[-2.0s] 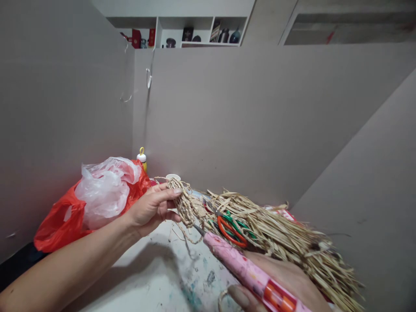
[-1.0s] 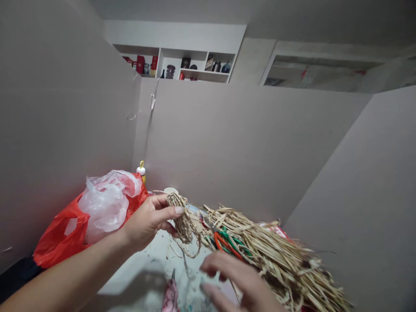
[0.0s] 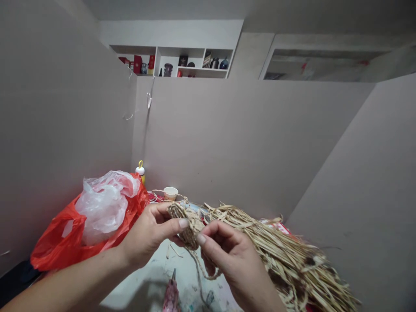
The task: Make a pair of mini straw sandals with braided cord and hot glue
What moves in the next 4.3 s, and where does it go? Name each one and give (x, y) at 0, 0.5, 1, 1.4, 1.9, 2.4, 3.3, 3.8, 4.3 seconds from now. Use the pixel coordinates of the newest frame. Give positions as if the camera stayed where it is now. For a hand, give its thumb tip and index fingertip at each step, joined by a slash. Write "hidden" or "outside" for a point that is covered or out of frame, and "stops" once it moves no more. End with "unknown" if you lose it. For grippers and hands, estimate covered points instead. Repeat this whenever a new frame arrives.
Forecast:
mini braided straw sandal: (185, 227) (185, 230) (185, 227) (184, 229) (188, 234) (189, 237) (189, 242) (196, 259) (199, 268)
left hand: (192, 222)/(193, 224) (191, 219)/(190, 224) (187, 212)/(185, 216) (187, 214)/(185, 218) (191, 220)/(189, 224) (199, 237)/(198, 235) (199, 243)/(198, 236) (205, 245)/(205, 248) (208, 249)/(198, 251)
right hand: (194, 231)/(202, 246) (192, 234)/(200, 246) (193, 231)/(197, 236) (195, 233)/(195, 239) (195, 250)/(196, 230) (207, 245)/(201, 239) (204, 262)/(196, 248) (214, 239)/(211, 244) (207, 248)/(210, 251)

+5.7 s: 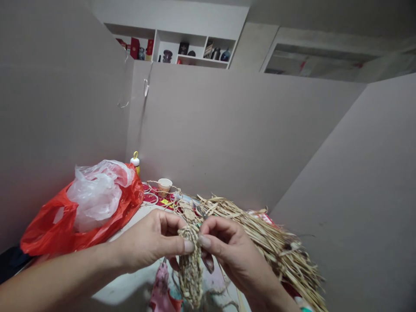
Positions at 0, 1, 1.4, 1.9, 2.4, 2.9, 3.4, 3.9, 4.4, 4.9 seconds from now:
mini braided straw sandal: (190, 264) (187, 217) (185, 241) (189, 226) (189, 221) (189, 228) (189, 236) (191, 239) (186, 244) (185, 249)
left hand: (204, 249)/(191, 249) (174, 200)/(179, 194) (190, 227)/(183, 233) (191, 213)/(188, 225) (188, 210)/(191, 222) (187, 219)/(183, 221) (189, 226)/(184, 229) (191, 230)/(188, 236) (185, 217)/(177, 219) (188, 227)/(182, 230)
right hand: (200, 240)/(203, 243) (198, 230)/(199, 222) (202, 248)/(199, 240) (205, 228)/(202, 206) (192, 220)/(190, 227) (193, 225)/(191, 229) (191, 231)/(188, 233) (192, 234)/(190, 237) (187, 239)/(183, 238) (183, 247)/(181, 249)

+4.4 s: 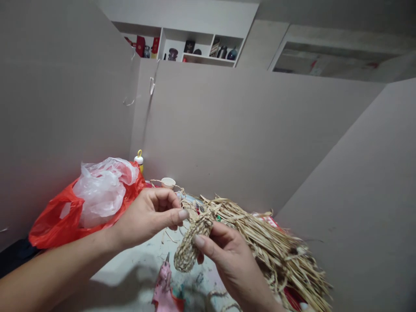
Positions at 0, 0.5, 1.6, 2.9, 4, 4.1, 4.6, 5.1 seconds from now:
mini braided straw sandal: (192, 244) (190, 248) (195, 258) (190, 237) (182, 244) (181, 246) (183, 251) (185, 249)
left hand: (192, 216)/(183, 218) (194, 227)/(188, 229) (197, 233)/(195, 238) (196, 243)/(195, 230) (200, 239)/(196, 239) (201, 238)/(196, 239) (203, 239)/(197, 237) (204, 232)/(195, 230)
right hand: (193, 238)/(189, 237) (189, 247)/(186, 248) (194, 242)/(201, 262) (222, 214)/(215, 206) (206, 231)/(202, 241) (206, 231)/(204, 246) (209, 233)/(204, 239) (208, 236)/(201, 240)

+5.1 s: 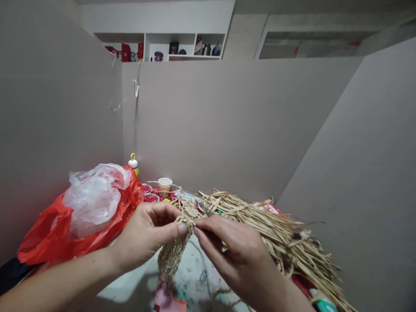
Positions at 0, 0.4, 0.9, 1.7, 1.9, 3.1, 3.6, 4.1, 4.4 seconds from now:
mini braided straw sandal: (174, 248) (174, 243) (172, 239) (184, 231) (185, 235) (190, 243) (190, 247) (184, 230) (182, 218)
left hand: (192, 227)/(185, 227) (189, 225)/(186, 225) (185, 220)/(183, 222) (176, 208)/(180, 201) (177, 213)/(185, 208) (180, 212)/(186, 214) (175, 207)/(183, 215) (181, 212)/(179, 210) (180, 207)/(178, 205)
right hand: (197, 231)/(191, 236) (198, 229)/(192, 233) (195, 232)/(186, 225) (182, 240)/(192, 248) (183, 240)/(193, 252) (190, 247)/(200, 254) (189, 248)/(207, 255) (187, 250)/(198, 252) (184, 242)/(198, 249)

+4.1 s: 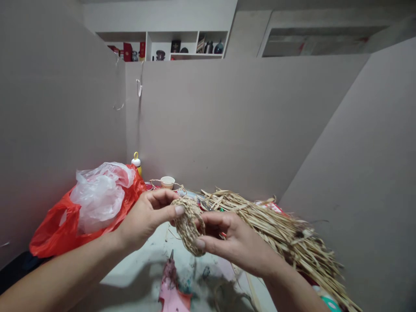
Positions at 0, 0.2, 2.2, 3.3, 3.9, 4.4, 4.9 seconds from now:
mini braided straw sandal: (188, 225) (186, 214) (170, 257) (171, 243) stops
pink hot glue gun: (171, 288) (171, 288) hidden (215, 266) (212, 267) (213, 266) (214, 264)
left hand: (186, 208)/(184, 206) (185, 203)/(183, 201) (181, 239)/(179, 245) (179, 243)/(182, 243) stops

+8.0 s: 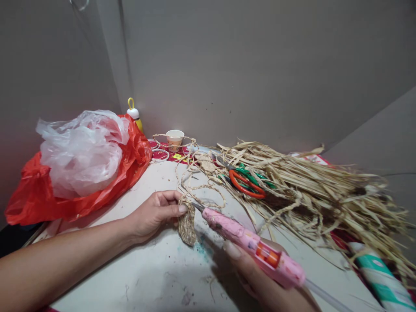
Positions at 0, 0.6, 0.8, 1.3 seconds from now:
mini braided straw sandal: (187, 222) (185, 214) stops
left hand: (191, 209)/(187, 209) (187, 201)/(183, 203) (186, 202)/(183, 202) (185, 198)/(182, 198)

